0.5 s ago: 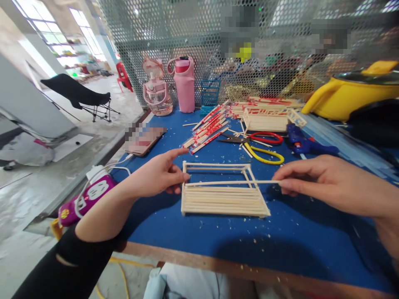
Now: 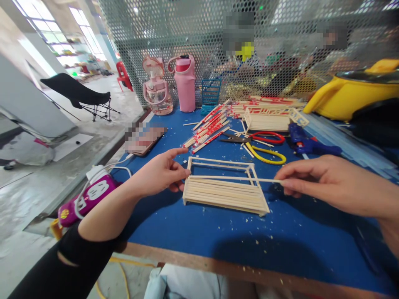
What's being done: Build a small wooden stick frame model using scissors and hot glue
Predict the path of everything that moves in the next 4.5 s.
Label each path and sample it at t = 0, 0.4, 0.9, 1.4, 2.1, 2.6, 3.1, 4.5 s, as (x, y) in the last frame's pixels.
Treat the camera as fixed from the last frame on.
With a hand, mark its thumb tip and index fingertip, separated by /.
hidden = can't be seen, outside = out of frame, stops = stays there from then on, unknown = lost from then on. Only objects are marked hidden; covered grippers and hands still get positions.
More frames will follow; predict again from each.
wooden stick frame model: (223, 188) (224, 189) (221, 187) (220, 186) (227, 195) (232, 194) (232, 197) (247, 170)
single wooden stick: (234, 179) (233, 180) (226, 182) (223, 181) (235, 144) (229, 145) (228, 146) (259, 114)
left hand: (193, 172)/(190, 152) (193, 172)/(191, 153) (195, 174)/(190, 154) (196, 173)/(190, 153) (257, 181)/(234, 189) (257, 191)/(242, 197) (263, 193)/(241, 197) (254, 155)/(253, 148)
right hand: (278, 183)/(277, 188) (276, 184)/(275, 190) (269, 190)/(269, 194) (261, 186)/(264, 194) (262, 169)/(265, 173) (258, 170)/(261, 175) (258, 170)/(262, 175) (287, 174)/(283, 181)

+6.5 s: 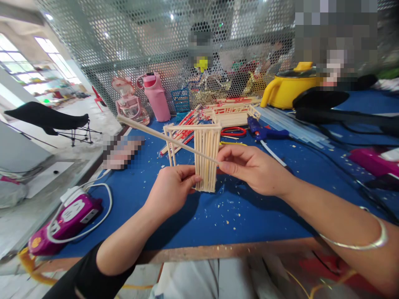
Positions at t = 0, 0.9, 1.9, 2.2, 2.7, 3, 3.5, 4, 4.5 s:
single wooden stick: (169, 140) (179, 160) (201, 154) (260, 180) (197, 203) (157, 248) (192, 231) (192, 235) (222, 240)
scissors with red and yellow handles: (228, 135) (228, 135) (228, 135) (228, 135) (228, 135) (228, 135) (225, 141) (258, 146) (268, 169)
left hand: (201, 176)/(209, 170) (202, 180)/(213, 174) (193, 175)/(192, 160) (197, 205)/(200, 191) (193, 251)/(204, 235) (221, 232)/(224, 231) (208, 223)/(208, 246) (203, 205)/(211, 208) (242, 205)/(243, 209)
right hand: (217, 165)/(219, 168) (219, 167)/(219, 172) (234, 161)/(236, 165) (277, 174)/(275, 179) (243, 221)/(246, 229) (230, 235)/(230, 235) (223, 140)/(223, 133) (239, 144)/(246, 142) unknown

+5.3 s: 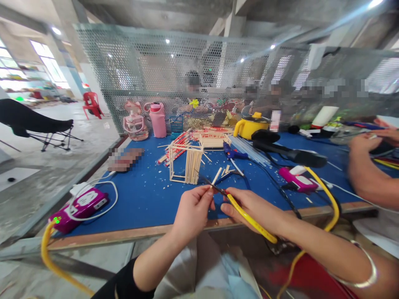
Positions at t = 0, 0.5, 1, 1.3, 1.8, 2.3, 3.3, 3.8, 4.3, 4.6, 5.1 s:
wooden stick frame model: (186, 164) (186, 164) (186, 164) (186, 164) (186, 164) (186, 164) (190, 156) stops
single wooden stick: (211, 186) (209, 184) (209, 188) (170, 197) (175, 155) (176, 157) (188, 160) stops
scissors with red and yellow handles: (240, 209) (236, 207) (249, 189) (247, 179) (211, 162) (213, 155) stops
left hand: (213, 188)/(213, 204) (210, 184)/(209, 200) (213, 187)/(215, 195) (181, 171)/(183, 172) (174, 157)/(175, 154) (182, 158)/(183, 153) (188, 164)/(193, 165) (188, 164)/(192, 161) stops
right hand: (219, 206)/(228, 205) (216, 205)/(230, 207) (230, 182)/(242, 198) (230, 179)/(245, 190) (209, 156)/(214, 159) (209, 174)/(204, 170) (193, 168)/(190, 163) stops

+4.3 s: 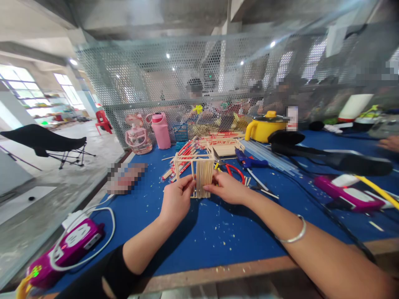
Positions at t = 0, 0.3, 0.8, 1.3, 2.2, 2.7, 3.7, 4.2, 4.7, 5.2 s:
single wooden stick: (193, 175) (195, 177) (195, 177) (185, 178) (189, 176) (187, 167) (184, 173) (183, 178) (183, 173) (185, 172)
scissors with red and yellow handles: (226, 169) (226, 169) (226, 169) (226, 169) (221, 171) (238, 157) (209, 187) (209, 189) stops
left hand: (195, 181)/(200, 177) (196, 180)/(201, 177) (196, 180)/(202, 177) (190, 179)/(193, 172) (196, 180)/(194, 174) (188, 172)/(191, 172) (189, 175)/(191, 186) (189, 181)/(193, 190) (186, 178)/(188, 188) (187, 180)/(191, 184)
right hand: (203, 187)/(196, 178) (204, 187)/(200, 180) (203, 187)/(199, 180) (200, 187)/(196, 181) (219, 177)/(225, 165) (224, 159)/(225, 150) (198, 204)/(199, 172) (201, 193)/(207, 184) (211, 190)/(208, 190) (209, 194)/(205, 189)

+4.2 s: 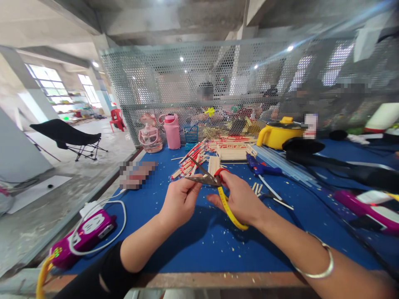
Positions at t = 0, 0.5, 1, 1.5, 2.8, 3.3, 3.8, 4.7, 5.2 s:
wooden stick frame model: (210, 168) (210, 168) (210, 168) (210, 168) (210, 168) (210, 168) (210, 168) (210, 168) (218, 178)
single wooden stick: (195, 179) (195, 174) (197, 174) (195, 172) (197, 175) (199, 177) (190, 192) (218, 170) (230, 156)
scissors with red and yellow handles: (221, 193) (220, 192) (218, 194) (222, 195) (218, 194) (245, 167) (249, 191) (257, 203) (257, 203)
left hand: (201, 183)/(204, 192) (197, 180)/(199, 189) (198, 181)/(202, 186) (197, 179)/(200, 184) (199, 182)/(203, 187) (203, 175)/(206, 168) (198, 172)/(198, 168) (200, 154)/(197, 151) (204, 174)/(198, 179)
right hand: (212, 195)/(218, 187) (222, 194)/(219, 193) (219, 198)/(216, 192) (221, 199)/(221, 199) (217, 196)/(215, 193) (230, 167)/(234, 173) (241, 189)/(252, 190) (216, 172)/(219, 171) (226, 158)/(229, 159)

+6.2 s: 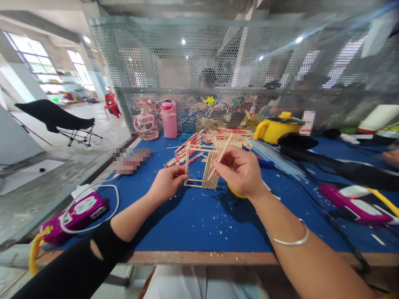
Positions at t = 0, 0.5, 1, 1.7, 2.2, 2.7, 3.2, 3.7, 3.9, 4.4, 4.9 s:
wooden stick frame model: (203, 168) (202, 166) (208, 165) (210, 168) (207, 168) (212, 170) (210, 175) (213, 173) (213, 170) stops
single wooden stick: (220, 157) (224, 152) (203, 164) (197, 166) (203, 167) (201, 166) (199, 166) (203, 167) (203, 167) (204, 168) (205, 164)
left hand: (189, 176)/(191, 176) (188, 174)/(187, 168) (199, 180)/(201, 169) (199, 178)/(201, 176) (200, 179)/(206, 174) (199, 177)/(207, 173) (199, 176)/(204, 170) (201, 178)/(208, 173) (201, 179)/(209, 176) (203, 179)/(210, 179) (207, 165)/(212, 165)
right hand: (214, 165)/(216, 165) (217, 159)/(221, 154) (200, 172)/(202, 165) (215, 154)/(208, 147) (212, 155)/(208, 147) (212, 155)/(207, 147) (212, 155)/(207, 147) (215, 153)/(206, 147) (215, 153)/(206, 149) (208, 151)/(208, 150) (222, 145)/(221, 135)

